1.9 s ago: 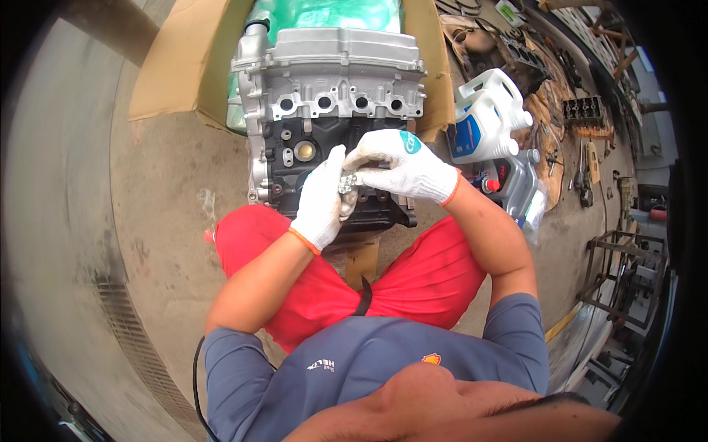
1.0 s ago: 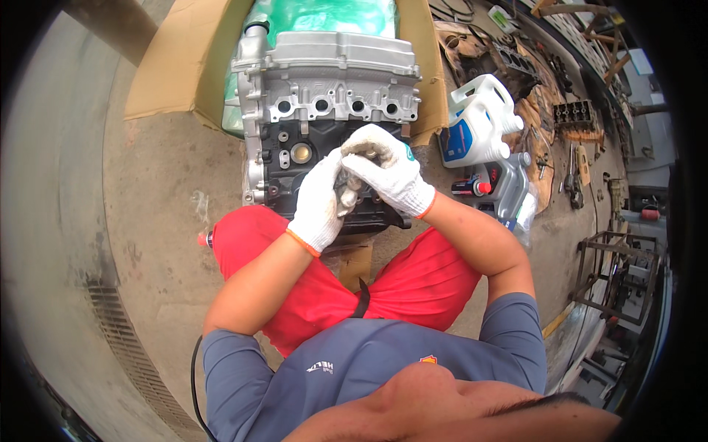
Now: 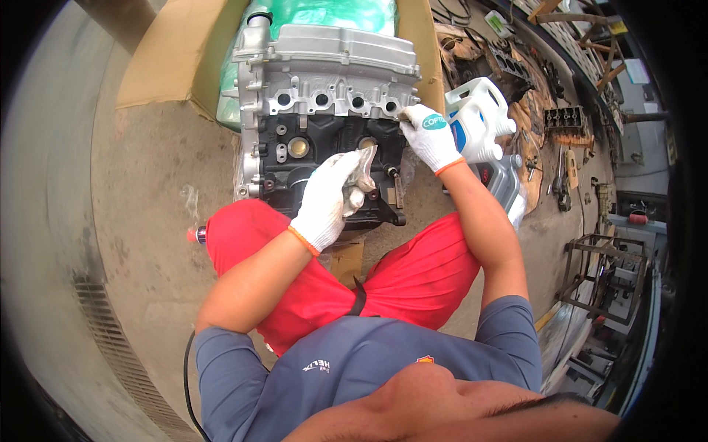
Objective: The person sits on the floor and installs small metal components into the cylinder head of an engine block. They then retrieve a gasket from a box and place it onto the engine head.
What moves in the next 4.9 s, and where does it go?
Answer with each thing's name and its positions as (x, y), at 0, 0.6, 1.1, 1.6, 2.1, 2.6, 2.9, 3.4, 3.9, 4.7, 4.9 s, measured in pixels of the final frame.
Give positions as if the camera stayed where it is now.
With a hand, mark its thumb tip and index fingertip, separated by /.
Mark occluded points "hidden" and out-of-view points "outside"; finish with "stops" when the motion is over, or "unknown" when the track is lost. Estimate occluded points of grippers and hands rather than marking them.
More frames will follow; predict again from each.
bunch of silver metal studs: (353, 178) (355, 179) (351, 181) (348, 180) (347, 172) (346, 171) (345, 173) (354, 184) (346, 184) (345, 175) (339, 172)
small clear plastic bag: (365, 166) (365, 167) (362, 170) (359, 169) (363, 167) (363, 170) (360, 170) (375, 184) (370, 183) (368, 176) (362, 170)
left hand: (350, 152)/(362, 159) (349, 156)/(362, 161) (345, 157)/(359, 164) (340, 158)/(353, 164) (364, 175)/(365, 166) (363, 183)/(360, 164) (361, 183)/(355, 159) (370, 189)/(368, 181) (365, 190)/(358, 181) (356, 181)/(354, 169) (353, 177)/(353, 168)
right hand: (403, 123)/(403, 116) (398, 119)/(404, 118) (397, 118)/(407, 116) (391, 114)/(406, 119) (393, 113)/(409, 121) (395, 114)/(410, 121) (394, 110)/(407, 117) (391, 114)/(405, 121) stops

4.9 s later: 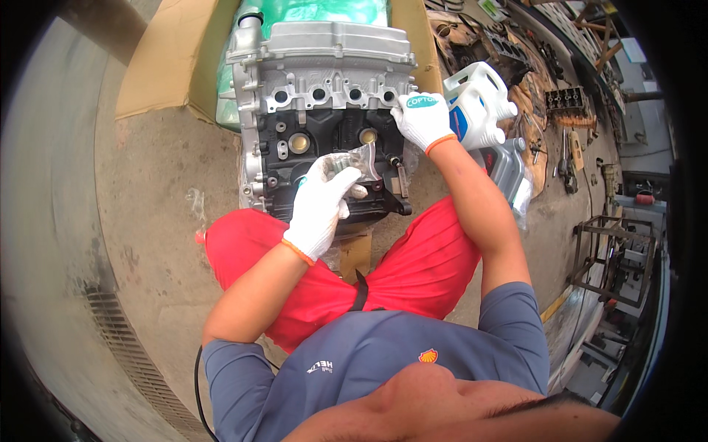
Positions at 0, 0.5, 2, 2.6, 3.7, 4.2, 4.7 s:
bunch of silver metal studs: (341, 165) (337, 161) (311, 173) (316, 173) (315, 178) (320, 182) (319, 183)
silver metal stud: hidden hidden hidden (320, 170) (382, 78) (382, 75) hidden
left hand: (354, 169)/(354, 160) (349, 168)/(349, 160) (304, 151)/(315, 142) (302, 160)/(316, 157) (300, 165)/(309, 158) (308, 166)/(316, 160) (307, 166)/(315, 160)
right hand: (387, 103)/(402, 107) (389, 103)/(403, 108) (340, 167)/(335, 149) (333, 199)/(320, 190) (388, 84)/(389, 80) (386, 76)/(392, 72) (382, 80)/(390, 76)

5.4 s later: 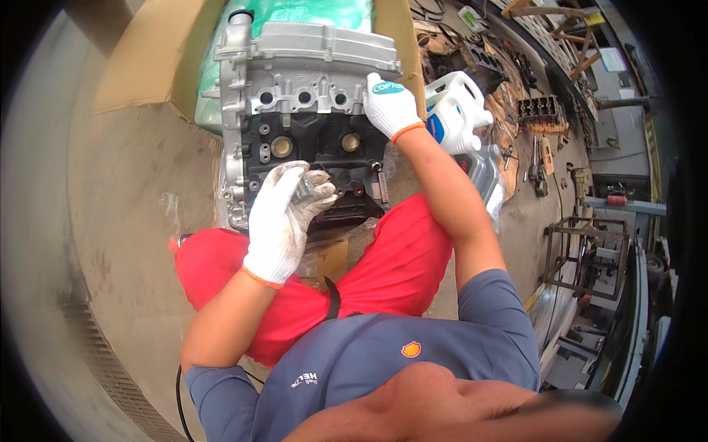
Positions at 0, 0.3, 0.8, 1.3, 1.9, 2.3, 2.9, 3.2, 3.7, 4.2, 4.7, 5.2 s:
bunch of silver metal studs: (303, 188) (301, 191) (297, 191) (298, 183) (299, 173) (297, 176) (297, 185) (296, 180) (291, 180) (281, 177) stops
left hand: (290, 173)/(300, 165) (291, 173)/(300, 165) (285, 172)/(295, 163) (295, 176)/(294, 162) (313, 178)/(302, 156) (311, 175)/(308, 166) (320, 185)/(311, 177) (315, 179)/(309, 169) (311, 177)/(308, 169) (296, 166)/(297, 164) (289, 166)/(291, 165) (297, 167)/(299, 168)
right hand: (373, 88)/(376, 88) (361, 87)/(371, 93) (357, 83)/(370, 90) (360, 87)/(371, 92) (363, 85)/(379, 89) (363, 85)/(378, 89) (363, 94)/(377, 95) (364, 89)/(378, 93) (362, 87)/(377, 91) (361, 84)/(377, 86) (362, 89)/(377, 92) (316, 167)/(314, 160)

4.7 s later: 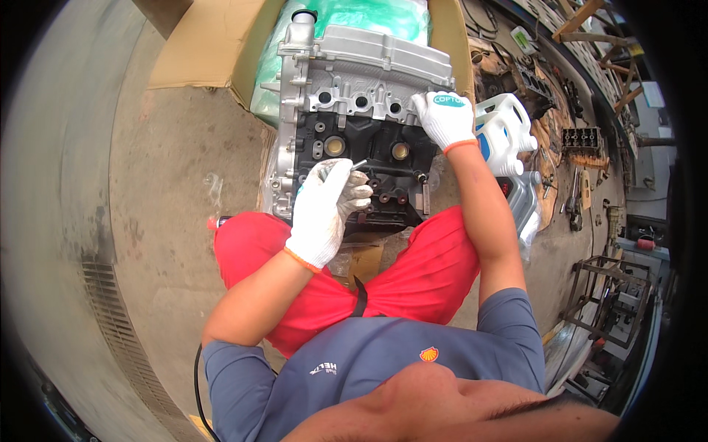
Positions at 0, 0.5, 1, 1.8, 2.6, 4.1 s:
bunch of silver metal studs: (333, 176) (333, 178) hidden hidden (351, 186) (346, 173)
left hand: (342, 165)/(344, 164) (349, 167)/(350, 169) (353, 174)/(355, 162) (353, 174)/(357, 166) (340, 167)/(362, 162) (359, 175)/(352, 163)
right hand: (416, 101)/(430, 106) (367, 170)/(366, 164) (407, 124)/(412, 119) (402, 116)/(410, 114) (398, 118)/(412, 120) (397, 121)/(414, 123)

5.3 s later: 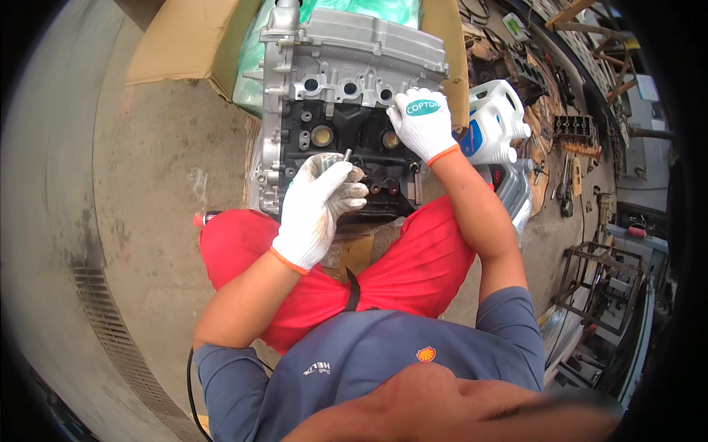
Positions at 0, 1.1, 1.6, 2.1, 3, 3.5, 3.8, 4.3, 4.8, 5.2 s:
silver metal stud: (347, 156) (344, 156) (340, 156) (335, 155) (343, 151) (349, 161) (350, 159) (389, 95) (384, 82) hidden
left hand: (338, 164)/(340, 162) (336, 166)/(335, 158) (333, 167)/(331, 155) (327, 166)/(325, 155) (332, 160)/(334, 155) (333, 159)/(339, 162) stops
right hand: (382, 103)/(402, 108) (387, 107)/(404, 110) (379, 109)/(397, 111) (378, 105)/(394, 107) (388, 109)/(398, 110) (353, 169)/(340, 154) (352, 164)/(344, 149) (393, 96)/(382, 90) (387, 82)/(387, 78) (384, 82)/(386, 78)

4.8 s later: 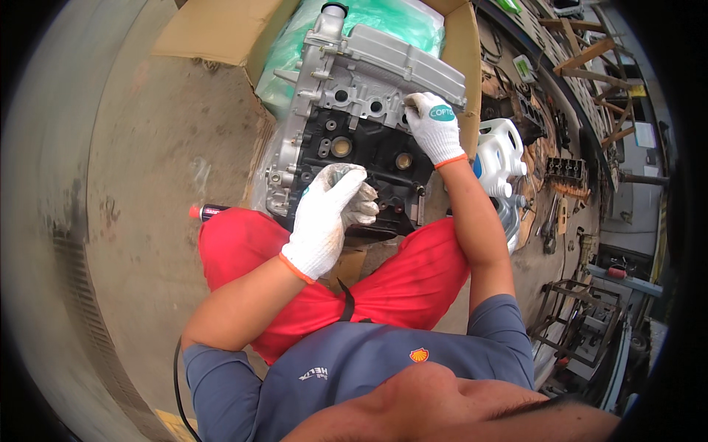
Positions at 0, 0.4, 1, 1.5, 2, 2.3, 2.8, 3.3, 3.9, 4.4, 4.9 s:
bunch of silver metal studs: (340, 177) (342, 177) (343, 179) (343, 178) (343, 180) (343, 180) (350, 180) (350, 180) (348, 180) (358, 185) (366, 189)
left hand: (355, 171)/(356, 170) (359, 172)/(359, 172) (360, 175)/(362, 175) (360, 173)/(360, 174) (360, 174)/(360, 175) (362, 173)/(363, 175) (368, 174)/(372, 175) (369, 173)/(374, 176) (365, 174)/(370, 174) (353, 170)/(367, 163) (373, 192)/(373, 179)

